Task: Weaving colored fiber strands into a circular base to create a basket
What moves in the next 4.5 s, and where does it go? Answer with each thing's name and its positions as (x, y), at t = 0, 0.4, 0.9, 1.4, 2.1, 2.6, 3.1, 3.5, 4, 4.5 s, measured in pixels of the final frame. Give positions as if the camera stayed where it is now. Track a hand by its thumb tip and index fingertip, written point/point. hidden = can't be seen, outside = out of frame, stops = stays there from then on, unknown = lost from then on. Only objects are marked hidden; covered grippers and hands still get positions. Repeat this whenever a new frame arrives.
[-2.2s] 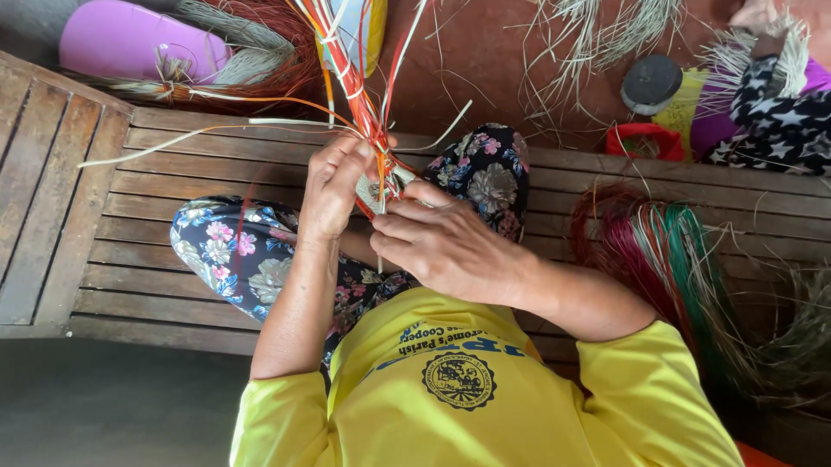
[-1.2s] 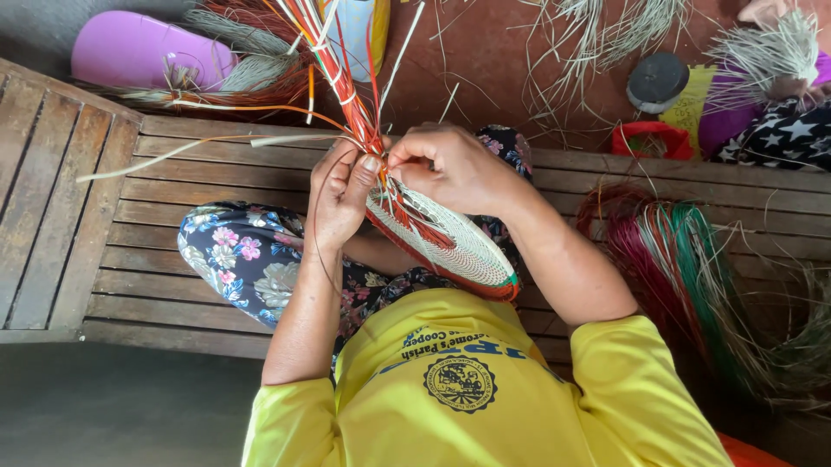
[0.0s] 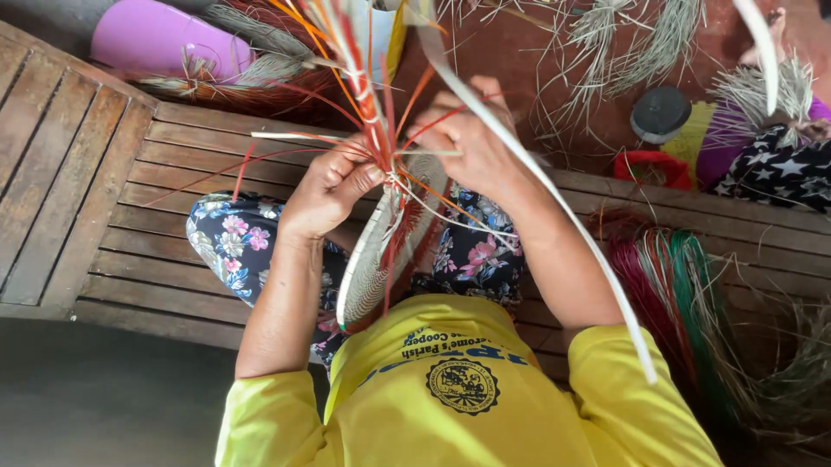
left hand: (389, 168)/(395, 151) (378, 161)/(380, 165) (381, 160)/(380, 169) (388, 160)/(391, 155) (394, 158)/(399, 153) (400, 153)/(407, 145) (409, 155)/(417, 144) (414, 153)/(422, 147) (402, 168)/(406, 161) (408, 170)/(417, 159)
right hand: (410, 132)/(423, 143) (397, 132)/(394, 123) (376, 167)/(363, 155) (401, 158)/(377, 141) (408, 153)/(398, 140) (414, 143)/(401, 115) (412, 157)/(395, 140) (408, 171)/(392, 175) (423, 226)/(403, 227) (403, 191)/(387, 182)

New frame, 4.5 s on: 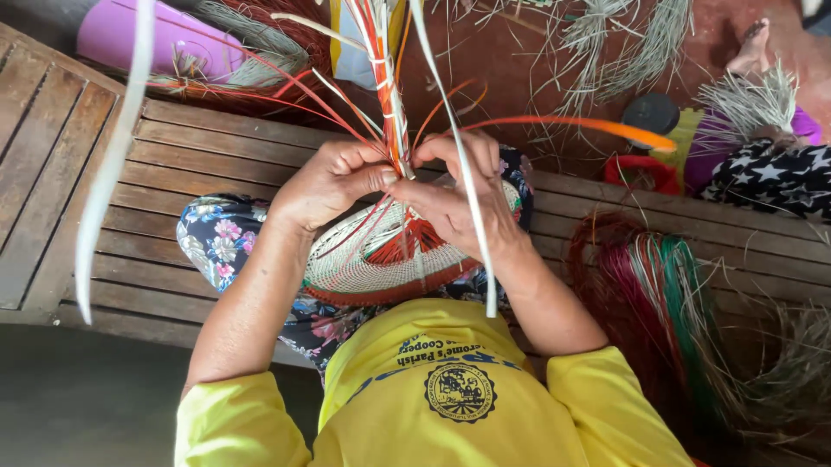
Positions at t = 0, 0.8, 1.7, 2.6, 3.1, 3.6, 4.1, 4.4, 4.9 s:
red and cream woven basket piece with bundled fiber strands: (405, 240) (413, 232) (414, 234) (425, 234) stops
left hand: (407, 176)/(417, 165) (402, 156)/(408, 165) (401, 162)/(407, 162) (388, 173)/(402, 152) (384, 175)/(393, 151) (382, 170)/(390, 152) (382, 167)/(392, 146) (387, 168)/(394, 152) (386, 166)/(389, 181)
right hand: (403, 198)/(388, 189) (403, 152)/(392, 142) (410, 181)/(396, 174) (425, 170)/(419, 170) (402, 174)/(398, 180) (394, 165)/(384, 156) (392, 181)/(370, 185) (398, 165)/(383, 168) (403, 153)/(387, 140)

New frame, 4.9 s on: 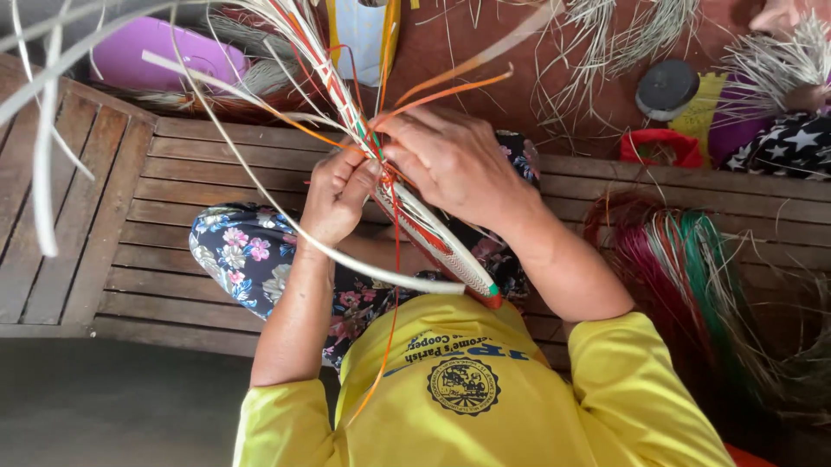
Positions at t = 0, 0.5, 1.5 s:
red and cream woven basket piece with bundled fiber strands: (421, 228) (421, 236) (392, 209)
left hand: (379, 161)/(383, 176) (379, 159)/(389, 153) (358, 132)/(351, 81)
right hand: (386, 148)/(368, 136) (419, 213)/(393, 213) (385, 141)/(377, 104)

